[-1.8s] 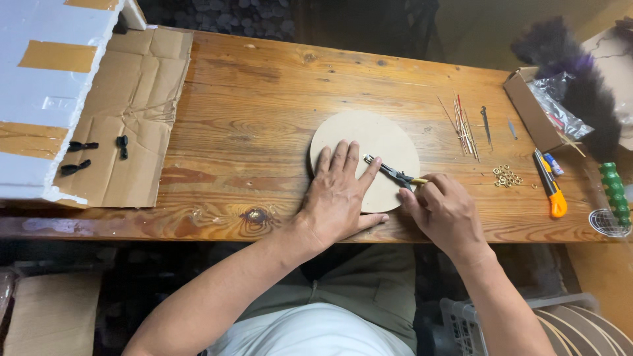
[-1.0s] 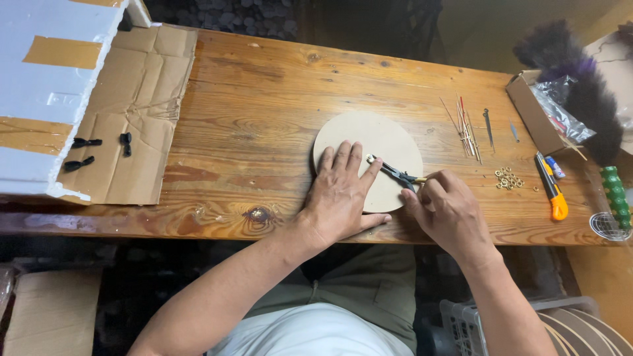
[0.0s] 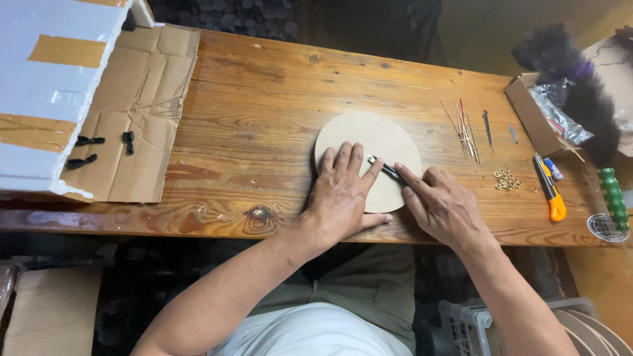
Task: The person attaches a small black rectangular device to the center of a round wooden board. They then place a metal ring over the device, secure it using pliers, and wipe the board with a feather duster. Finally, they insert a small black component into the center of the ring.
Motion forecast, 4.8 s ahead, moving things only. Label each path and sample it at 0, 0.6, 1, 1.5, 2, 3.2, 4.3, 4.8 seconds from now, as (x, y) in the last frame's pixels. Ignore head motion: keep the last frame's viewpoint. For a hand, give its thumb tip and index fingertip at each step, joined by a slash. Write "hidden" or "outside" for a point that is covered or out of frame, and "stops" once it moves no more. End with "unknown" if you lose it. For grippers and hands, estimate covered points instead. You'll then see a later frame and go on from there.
left hand: (392, 222)/(378, 162) (369, 221)/(347, 130) (372, 225)/(338, 133) (379, 223)/(338, 136) (384, 221)/(338, 136) (362, 220)/(338, 123) (362, 220)/(337, 128) (363, 222)/(342, 130)
right hand: (406, 189)/(396, 165) (407, 190)/(397, 164) (407, 191)/(397, 166) (405, 194)/(397, 168) (404, 194)/(397, 170) stops

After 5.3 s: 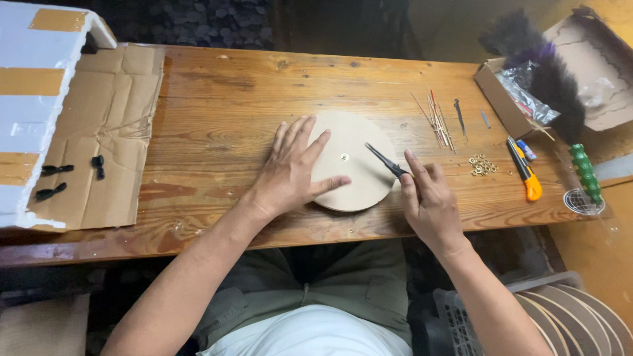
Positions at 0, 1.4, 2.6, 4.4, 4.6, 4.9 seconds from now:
round wooden clock board: (345, 160) (343, 160) (326, 132) (295, 102) (296, 95) (286, 74)
needle-nose pliers: (395, 168) (544, 172) (546, 179) stops
feather duster with green handle: (555, 91) (555, 91) (555, 91) (539, 79) (555, 80) (523, 28)
left hand: (351, 182)/(327, 135) (345, 157)/(341, 156) (291, 95)/(284, 103) (229, 81)/(250, 92) (230, 82)/(248, 88) (230, 77)/(243, 87)
right hand: (406, 178)/(406, 151) (546, 171)/(553, 174) (367, 115)/(373, 124) (554, 132)/(566, 128) (569, 95)/(576, 73) (532, 128)/(536, 116)

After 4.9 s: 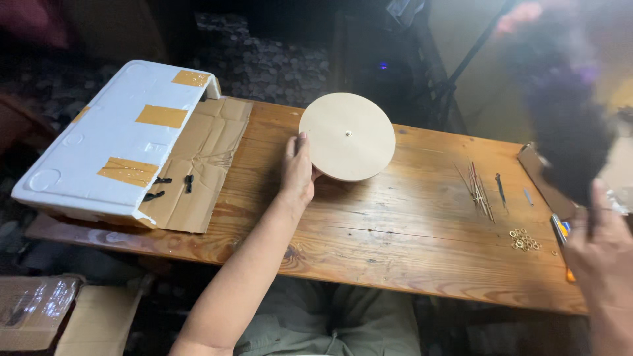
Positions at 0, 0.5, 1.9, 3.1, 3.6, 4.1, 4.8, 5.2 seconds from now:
round wooden clock board: (347, 136) (346, 124) (384, 164) (336, 124) (333, 129) stops
feather duster with green handle: (564, 124) (414, 121) (434, 125) (340, 134) (433, 111) (319, 162) (357, 137) (344, 159)
left hand: (303, 134)/(310, 142) (305, 135)/(308, 136) (331, 144)/(341, 126) (290, 121)/(296, 118) (288, 122)/(291, 120) (295, 126)/(302, 119) (283, 125)/(288, 122) (281, 127)/(290, 122)
right hand: (577, 213)/(581, 202) (437, 222)/(437, 191) (425, 168)/(416, 165) (409, 208)/(409, 178) (425, 202)/(428, 172) (398, 232)/(387, 203) (419, 215)/(420, 186) (413, 232)/(410, 200)

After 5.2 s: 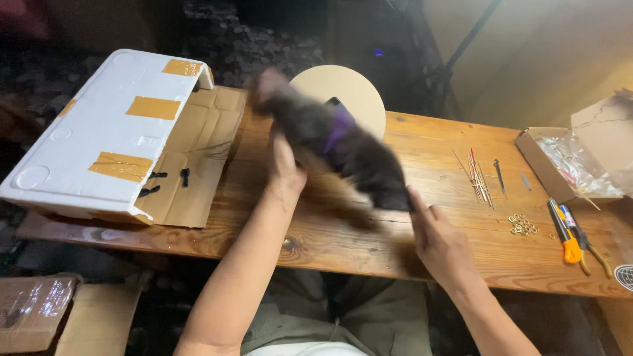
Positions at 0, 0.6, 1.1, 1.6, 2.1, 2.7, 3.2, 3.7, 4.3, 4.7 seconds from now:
round wooden clock board: (333, 115) (331, 125) (337, 129) (345, 132) (353, 138) (363, 147) (366, 140) (369, 140) (371, 159) (354, 173)
feather duster with green handle: (344, 146) (501, 111) (623, 143) (595, 150) (592, 146) stops
left hand: (279, 114)/(288, 110) (280, 108)/(293, 110) (282, 116)/(295, 109) (288, 114)/(301, 108) (299, 113)/(307, 132) (322, 116)/(318, 120) (355, 135)/(323, 107) (361, 142)/(323, 108) (325, 145)/(304, 128) (313, 173)/(299, 144)
right hand: (416, 218)/(412, 187) (532, 190)/(539, 162) outside (619, 221)/(630, 197) (582, 166)/(584, 146) (403, 162)/(399, 157) (409, 160)/(405, 153) (411, 164)/(409, 157) (411, 172)/(413, 157) (414, 186)/(417, 157)

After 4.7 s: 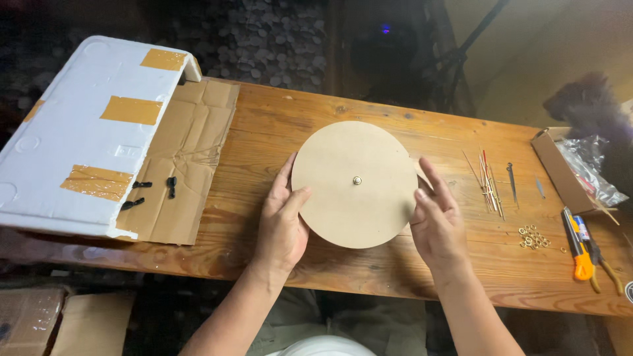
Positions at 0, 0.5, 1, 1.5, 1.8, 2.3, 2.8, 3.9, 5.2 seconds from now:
round wooden clock board: (355, 184) (363, 196) (363, 202) (362, 205) (359, 204) (357, 208) (362, 203) stops
left hand: (310, 189)/(295, 152) (310, 176)/(321, 171) (309, 181)/(322, 179) (307, 180)/(319, 179) (307, 179)/(318, 177) (302, 181)/(311, 181) (310, 187)/(319, 185) (316, 190)/(318, 180) (331, 192)/(313, 184)
right hand: (420, 197)/(425, 164) (420, 192)/(421, 179) (421, 191)/(416, 187) (422, 193)/(412, 189) (421, 195)/(414, 191) (417, 196)/(410, 193) (387, 202)/(414, 181) (408, 196)/(413, 180) (407, 189)/(408, 183)

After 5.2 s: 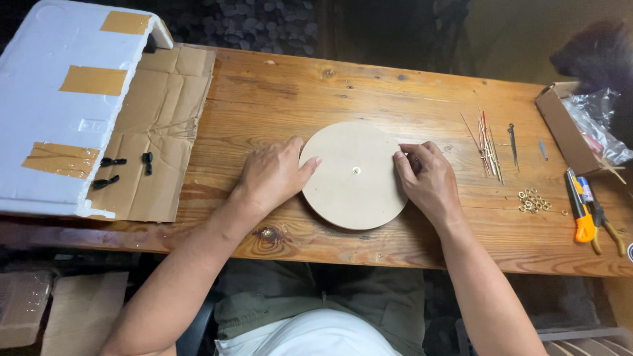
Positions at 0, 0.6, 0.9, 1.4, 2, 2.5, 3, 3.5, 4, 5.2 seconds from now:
small gray metal blade: (543, 149) (543, 149) (543, 149) (543, 149) (543, 149) (542, 148) (542, 146) (543, 148) (551, 128) (357, 127)
left hand: (317, 161)/(299, 154) (315, 151)/(310, 133) (314, 150)/(311, 135) (309, 150)/(313, 129) (306, 143)/(311, 133) (307, 141)/(310, 135) (307, 141)/(311, 136) (308, 141)/(311, 136) (307, 138)/(311, 132) (346, 121)/(351, 126)
right hand: (399, 155)/(401, 148) (429, 147)/(425, 139) (404, 157)/(407, 144) (404, 157)/(406, 144) (415, 145)/(418, 151) (538, 142)/(545, 143) (543, 152)/(550, 155) (544, 153)/(554, 159) (550, 135)/(559, 138) (364, 141)/(366, 123)

